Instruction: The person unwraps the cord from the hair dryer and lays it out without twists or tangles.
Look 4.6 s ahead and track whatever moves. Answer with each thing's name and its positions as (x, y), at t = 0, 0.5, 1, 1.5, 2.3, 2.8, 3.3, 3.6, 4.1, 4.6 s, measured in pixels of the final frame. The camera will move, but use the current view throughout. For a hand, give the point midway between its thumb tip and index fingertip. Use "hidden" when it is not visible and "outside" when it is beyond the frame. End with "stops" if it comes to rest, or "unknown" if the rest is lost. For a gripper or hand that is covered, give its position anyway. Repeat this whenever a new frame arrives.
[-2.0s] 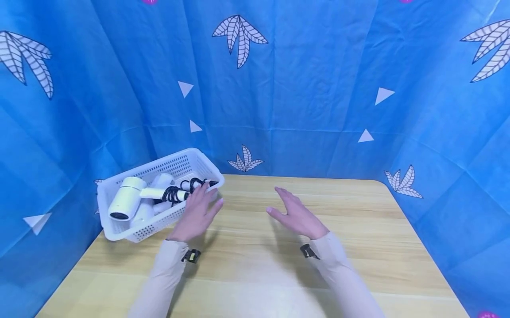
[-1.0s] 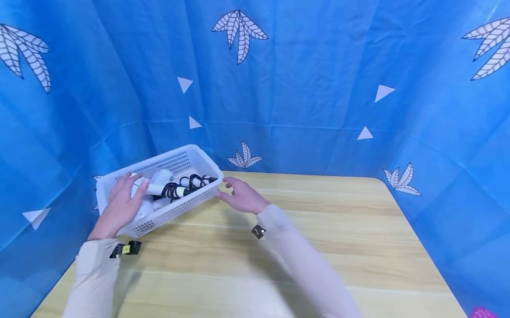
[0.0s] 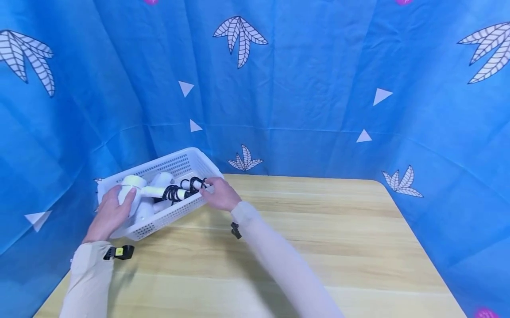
white plastic basket: (159, 194) (160, 194) (163, 194) (183, 192) (205, 188) stops
white hair dryer: (142, 192) (142, 192) (142, 192) (142, 192) (142, 192) (142, 192) (142, 192) (142, 192) (142, 192) (167, 180)
black power cord: (173, 193) (173, 193) (173, 193) (173, 193) (173, 193) (173, 193) (173, 193) (173, 193) (173, 193) (193, 191)
left hand: (119, 188) (94, 196) (101, 197) (122, 188) (152, 177) (153, 173) (151, 171) (150, 169) (161, 171) (164, 171)
right hand: (198, 186) (215, 175) (220, 179) (237, 185) (255, 190) (254, 189) (254, 188) (254, 179) (218, 193) (214, 201)

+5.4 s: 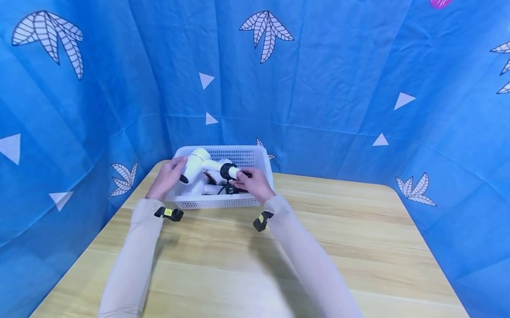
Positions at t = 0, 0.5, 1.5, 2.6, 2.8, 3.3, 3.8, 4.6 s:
white hair dryer: (204, 165) (211, 167) (206, 170) (245, 186) (255, 185) (267, 185) (262, 179) (256, 186)
black power cord: (228, 171) (236, 171) (234, 172) (280, 185) (291, 187) (301, 189) (295, 184) (291, 191)
left hand: (179, 156) (184, 158) (184, 168) (215, 174) (225, 175) (238, 181) (235, 181) (237, 185)
right hand: (232, 173) (240, 167) (234, 166) (269, 174) (279, 177) (288, 184) (290, 183) (301, 197)

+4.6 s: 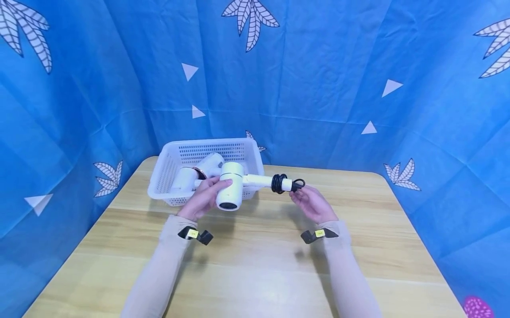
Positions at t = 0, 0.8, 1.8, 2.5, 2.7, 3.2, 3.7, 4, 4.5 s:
right hand: (292, 188) (302, 180) (300, 172) (296, 172) (294, 173) (288, 178) (288, 186) (285, 194) (282, 201)

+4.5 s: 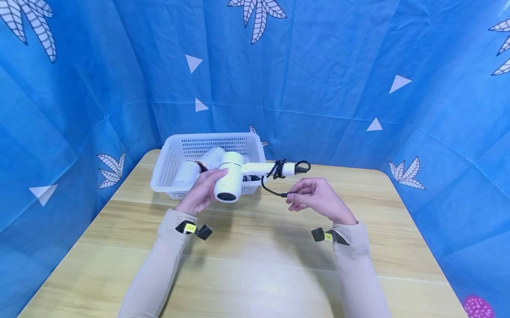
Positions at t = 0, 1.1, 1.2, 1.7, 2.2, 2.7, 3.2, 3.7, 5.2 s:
white hair dryer: (241, 171) (245, 177) (245, 177) (247, 180) (249, 181) (249, 182) (250, 182) (250, 182) (244, 177)
left hand: (225, 170) (229, 174) (229, 174) (231, 176) (232, 178) (233, 178) (233, 178) (233, 178) (228, 174)
right hand: (285, 197) (293, 190) (295, 188) (303, 180) (306, 173) (310, 169) (311, 167) (312, 166) (302, 184)

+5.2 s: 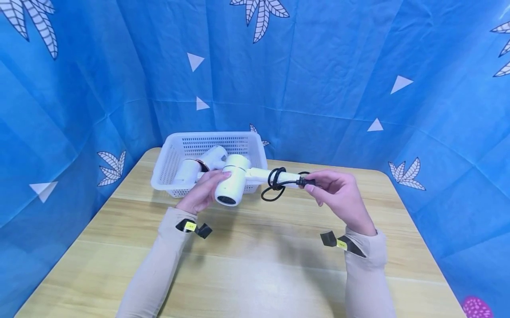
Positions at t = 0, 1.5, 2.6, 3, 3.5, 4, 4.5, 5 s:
black power cord: (278, 182) (277, 183) (285, 177) (287, 174) (289, 172) (287, 170) (283, 170) (280, 173)
right hand: (303, 183) (300, 205) (311, 187) (317, 177) (325, 169) (331, 165) (335, 167) (333, 170)

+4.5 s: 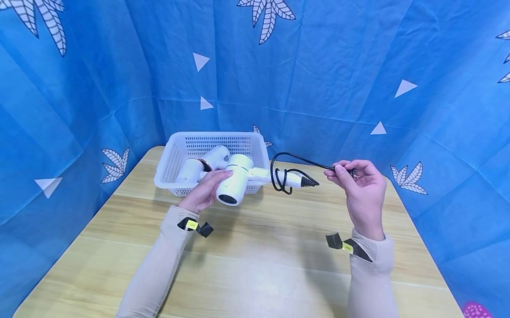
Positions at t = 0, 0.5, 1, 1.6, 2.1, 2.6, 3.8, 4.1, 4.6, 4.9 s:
black power cord: (287, 171) (284, 173) (281, 176) (280, 185) (274, 190) (278, 189) (286, 181) (287, 178) (288, 174) (288, 169)
right hand: (339, 169) (337, 172) (333, 179) (322, 201) (312, 213) (312, 211) (329, 176) (335, 170) (341, 165) (347, 162)

